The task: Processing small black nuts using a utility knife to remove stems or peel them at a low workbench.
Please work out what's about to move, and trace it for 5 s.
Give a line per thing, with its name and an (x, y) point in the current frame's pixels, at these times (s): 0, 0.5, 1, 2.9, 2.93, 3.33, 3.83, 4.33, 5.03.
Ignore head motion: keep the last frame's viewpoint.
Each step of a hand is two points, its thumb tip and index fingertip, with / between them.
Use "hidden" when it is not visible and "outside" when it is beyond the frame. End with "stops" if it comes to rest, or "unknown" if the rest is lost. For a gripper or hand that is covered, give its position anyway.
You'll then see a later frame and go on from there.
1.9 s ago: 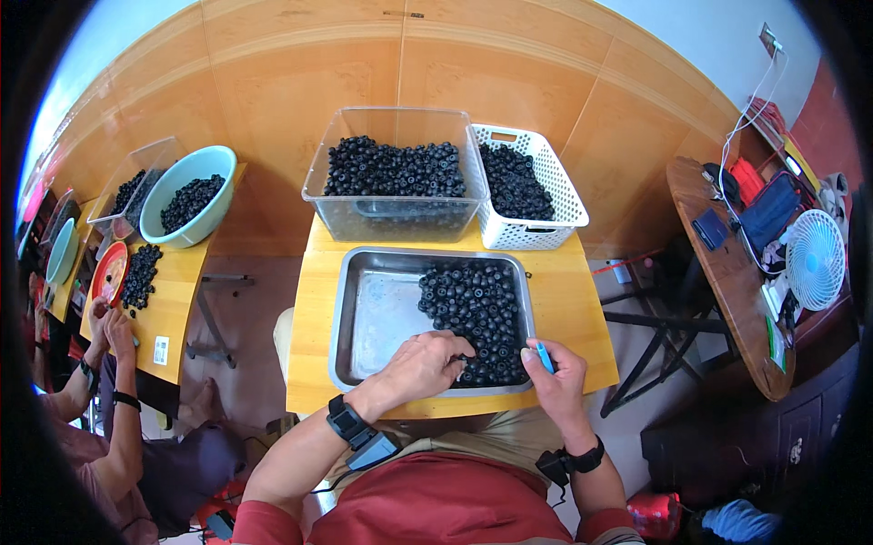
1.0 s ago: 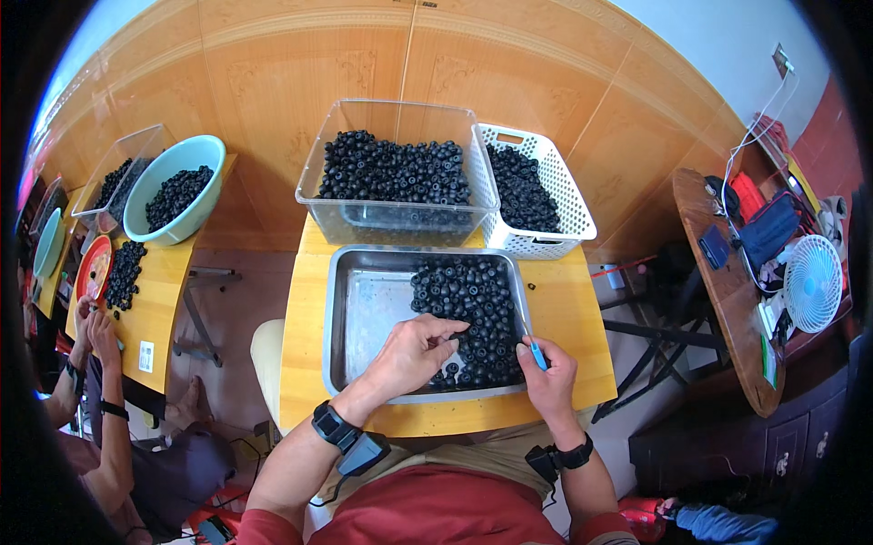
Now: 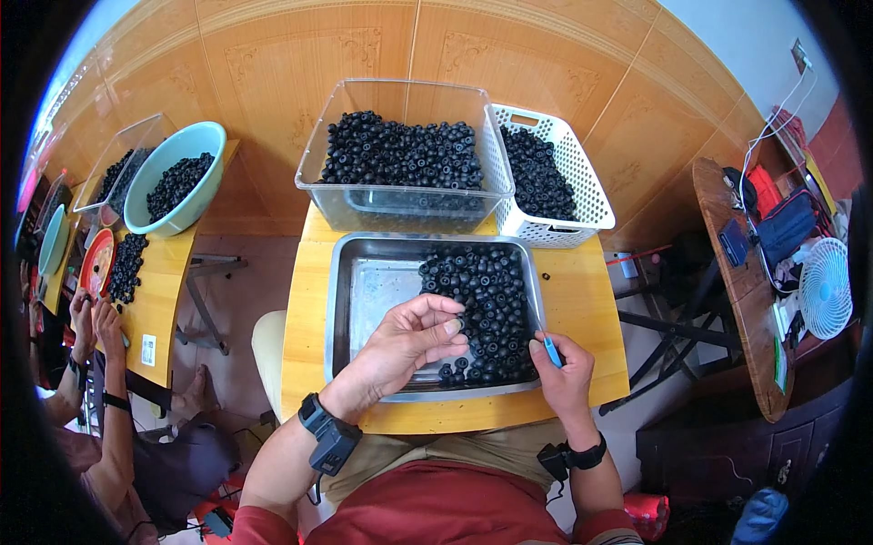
blue-handled utility knife: (548, 345) (523, 349) (496, 362) (546, 319) (554, 312) (605, 209) (574, 255) (562, 316) (549, 342)
small black nut: (461, 322) (456, 324) (457, 328) (538, 319) (544, 311) (591, 201) hidden hidden hidden
left hand: (452, 325)/(461, 311) (445, 326)/(449, 317) (443, 328)/(454, 321) (456, 366)/(451, 362) (453, 365)/(447, 362) (438, 368)/(428, 362) (426, 352)/(421, 334) (433, 331)/(436, 310) (442, 340)/(435, 333)
right hand: (533, 344)/(539, 336) (512, 360)/(522, 341) (492, 376)/(498, 352) (518, 331)/(521, 314) (528, 321)/(531, 305) (577, 206)/(587, 192) (562, 265)/(564, 252) (548, 326)/(549, 313) (537, 349)/(536, 336)

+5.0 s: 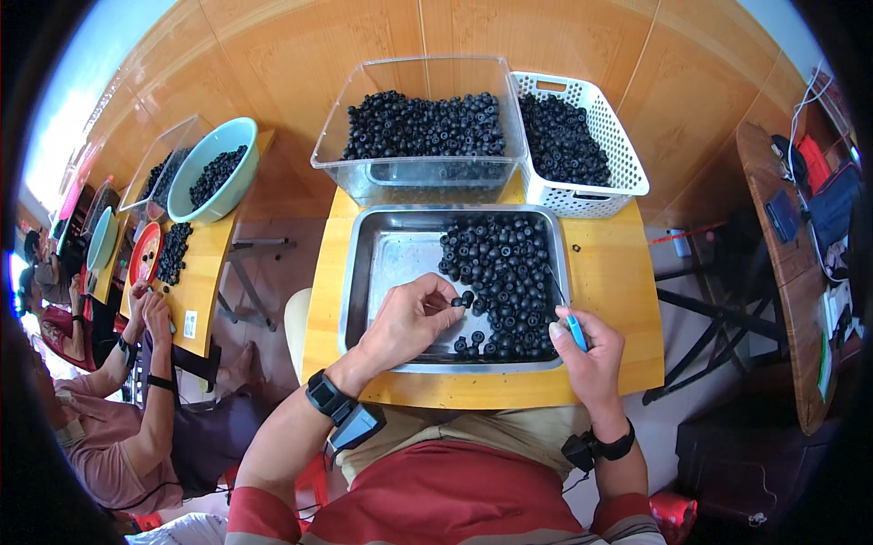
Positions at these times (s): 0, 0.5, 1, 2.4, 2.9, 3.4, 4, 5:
blue-handled utility knife: (570, 319) (547, 326) (525, 330) (521, 331) (464, 365) (618, 172) (559, 286) (487, 340)
small black nut: (457, 302) (468, 311) (462, 317) (444, 359) (454, 368) hidden hidden hidden
small black nut: hidden hidden hidden hidden hidden (459, 346) (464, 341) (441, 313)
left hand: (458, 313)/(452, 305) (462, 319)/(470, 300) (456, 325)/(465, 302) (426, 360)/(433, 347) (445, 362)/(449, 340) (448, 339)/(444, 327) (457, 349)/(460, 333) (433, 309)/(445, 300)
right hand: (555, 326)/(558, 312) (530, 337)/(534, 321) (508, 341)/(512, 323) (507, 347)/(513, 321) (451, 381)/(451, 347) (595, 175)/(606, 162) (538, 291)/(546, 278) (481, 356)/(494, 325)

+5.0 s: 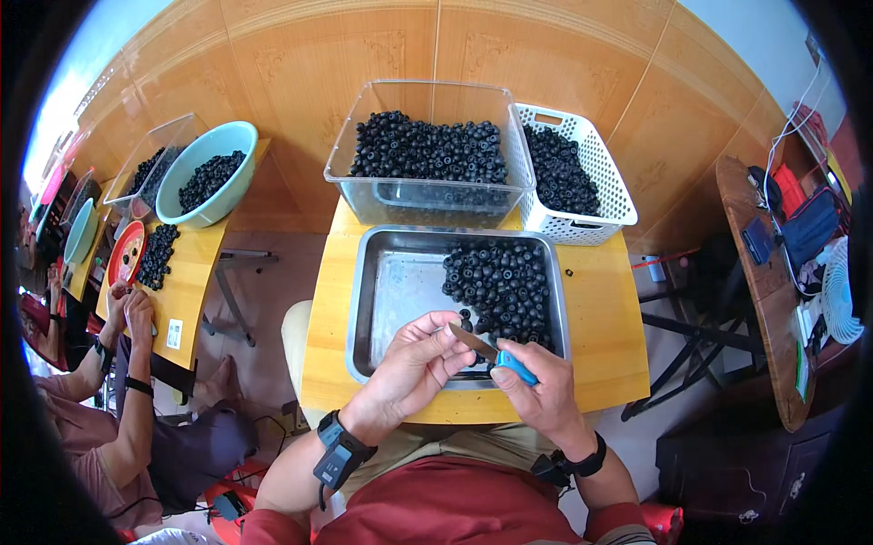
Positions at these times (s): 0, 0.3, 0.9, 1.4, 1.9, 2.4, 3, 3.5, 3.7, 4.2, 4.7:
blue-handled utility knife: (499, 357) (499, 363) (496, 366) (497, 368) (498, 353) (509, 356) (603, 199) (577, 284) (575, 302) (540, 334) (512, 344)
small black nut: (454, 331) (454, 335) (454, 339) (458, 341) (464, 359) (479, 382) (593, 197) hidden hidden hidden hidden
left hand: (446, 328)/(457, 319) (445, 333)/(456, 323) (445, 338)/(454, 327) (442, 342)/(454, 333) (446, 354)/(457, 349) (465, 377)/(462, 373) (470, 370)/(464, 361) (456, 339)/(455, 319) (462, 332)/(461, 314) (468, 334)/(469, 324) (459, 331)/(466, 319)
right hand: (495, 372)/(504, 343) (492, 377)/(502, 347) (489, 380)/(500, 351) (490, 381)/(498, 353) (485, 374)/(491, 341) (484, 379)/(478, 364) (589, 202)/(602, 186) (562, 292)/(565, 278) (560, 310)/(562, 295) (529, 339)/(533, 322) (501, 358)/(507, 334)

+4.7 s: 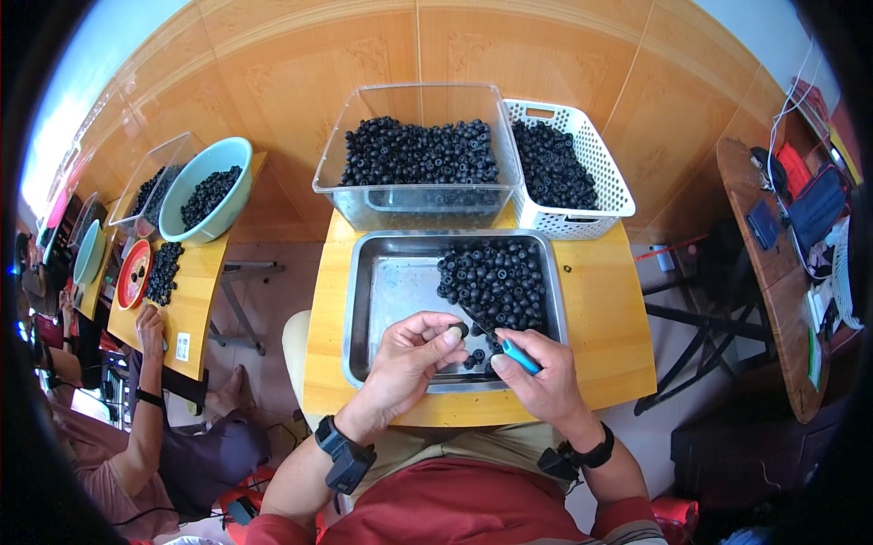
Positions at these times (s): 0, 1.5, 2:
blue-handled utility knife: (505, 345) (544, 327) (476, 365)
small black nut: (460, 330) (439, 349) hidden
left hand: (451, 334)/(458, 321) (429, 342)/(443, 335) (451, 359)/(462, 350)
right hand: (494, 360)/(500, 335) (527, 346)/(535, 324) (463, 379)/(467, 343)

